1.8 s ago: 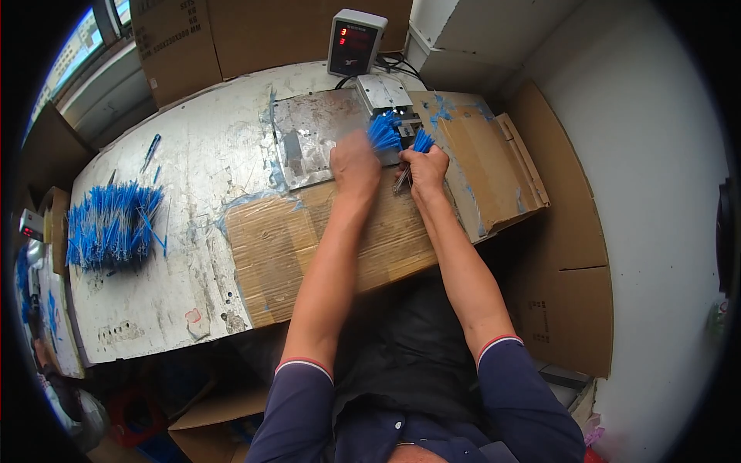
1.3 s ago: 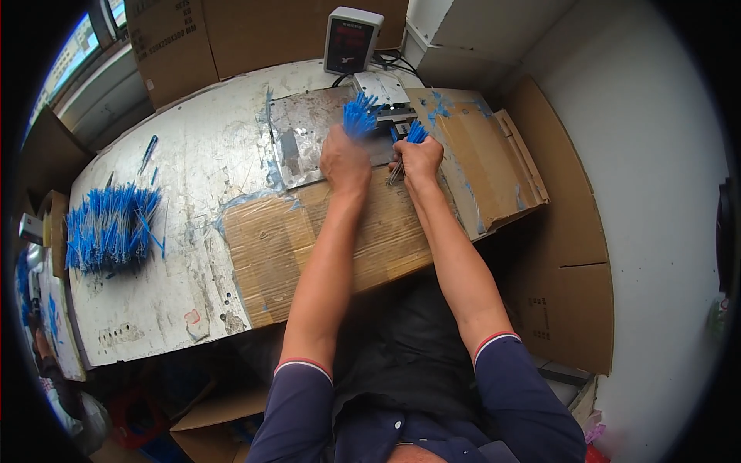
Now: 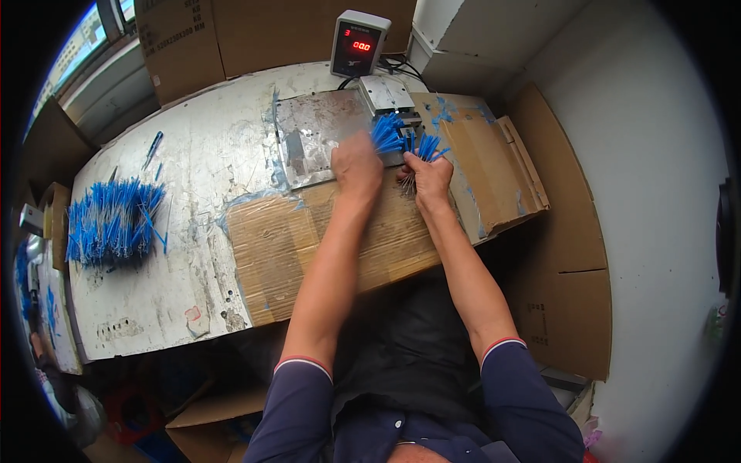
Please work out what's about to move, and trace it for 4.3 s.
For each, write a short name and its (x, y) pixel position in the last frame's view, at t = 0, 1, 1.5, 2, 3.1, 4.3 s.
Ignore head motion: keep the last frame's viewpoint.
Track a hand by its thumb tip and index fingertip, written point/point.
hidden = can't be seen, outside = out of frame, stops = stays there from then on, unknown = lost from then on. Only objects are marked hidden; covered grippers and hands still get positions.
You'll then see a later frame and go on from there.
large bundle of blue-tipped wires: (384, 135) (377, 128) (381, 132) (346, 118) (377, 130) (374, 127)
left hand: (364, 149)/(366, 140) (362, 144)/(359, 136) (362, 148)/(363, 136) (346, 136)/(339, 126) (362, 142)/(361, 139) (358, 142)/(358, 136)
right hand: (406, 151)/(411, 151) (414, 132)/(414, 136) (401, 156)/(405, 150) (402, 152)/(406, 148) (402, 152)/(406, 155) (404, 139)/(404, 143)

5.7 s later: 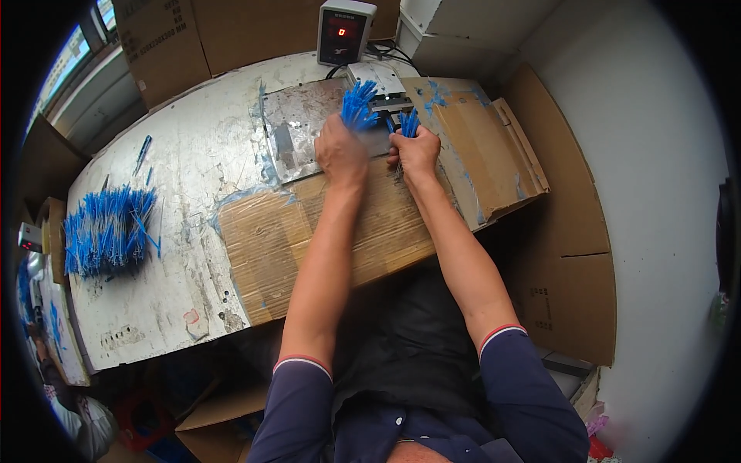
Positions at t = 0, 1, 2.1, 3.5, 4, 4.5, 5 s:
large bundle of blue-tipped wires: (357, 109) (377, 123) (370, 115) (372, 117) (376, 122) (361, 112) (367, 113)
left hand: (344, 130)/(340, 118) (357, 138)/(357, 126) (354, 132)/(354, 124) (352, 135)/(351, 123) (355, 136)/(356, 125) (348, 132)/(344, 124) (351, 130)/(348, 121)

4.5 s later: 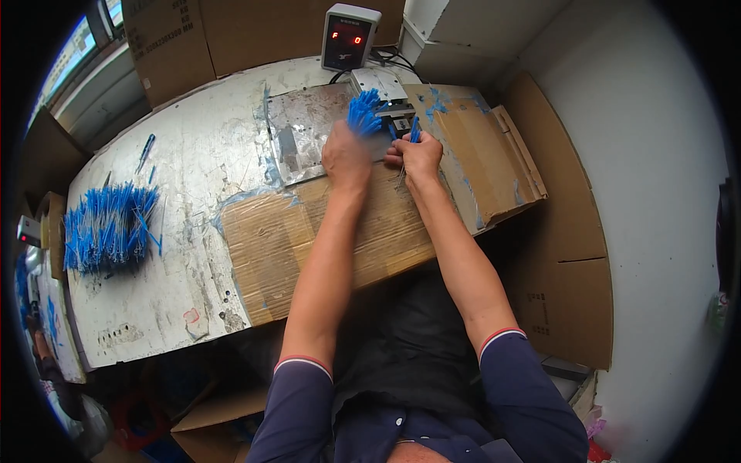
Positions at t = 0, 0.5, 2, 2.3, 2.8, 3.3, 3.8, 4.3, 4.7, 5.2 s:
left hand: (350, 135)/(347, 128) (353, 134)/(350, 125) (346, 126)/(341, 116) (348, 125)/(343, 118) (348, 128)/(345, 117) (351, 130)/(349, 121) (357, 137)/(358, 127) (356, 134)/(355, 130) (350, 130)/(349, 123) (362, 131)/(361, 124)
right hand: (395, 140)/(402, 138) (397, 133)/(398, 134) (401, 149)/(407, 148) (394, 140)/(402, 136) (390, 133)/(400, 136) (395, 129)/(398, 133) (407, 130)/(404, 131) (401, 146)/(404, 142) (390, 136)/(398, 137) (397, 130)/(406, 134)

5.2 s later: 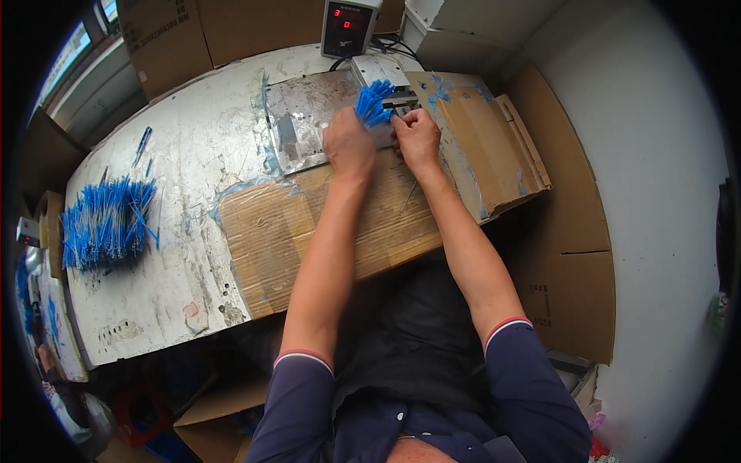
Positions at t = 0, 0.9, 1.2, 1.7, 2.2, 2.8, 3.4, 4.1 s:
large bundle of blue-tipped wires: (372, 106) (375, 117) (365, 110) (345, 101) (354, 104) (367, 117) (343, 115) hidden
single blue-tipped wire: (395, 116) (411, 175) (408, 173) (391, 131) (386, 122) hidden hidden hidden
left hand: (356, 121)/(355, 113) (353, 131)/(355, 122) (349, 127)/(349, 123) (337, 121)/(336, 116) (341, 120)/(338, 116) (347, 133)/(348, 126) (340, 131)/(336, 131) (351, 156)/(353, 157)
right hand: (392, 119)/(401, 123) (415, 184)/(419, 188) (417, 182)/(419, 183) (399, 141)/(400, 145) (390, 129)/(392, 131) (400, 118)/(399, 126) (416, 104)/(394, 120) (319, 153)/(314, 146)

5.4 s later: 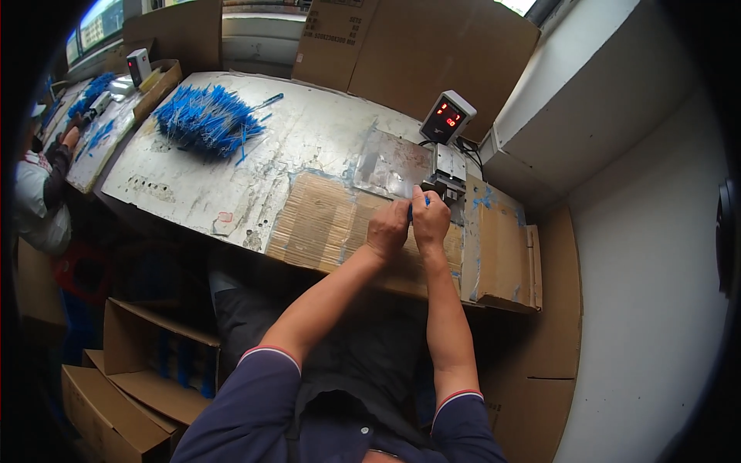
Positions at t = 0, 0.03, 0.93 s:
large bundle of blue-tipped wires: (411, 212) (412, 213) (363, 232)
left hand: (406, 212)/(408, 205) (407, 212)/(409, 204) (358, 253)/(348, 263)
right hand: (415, 189)/(421, 193) (415, 191)/(421, 196) (370, 202)/(366, 196)

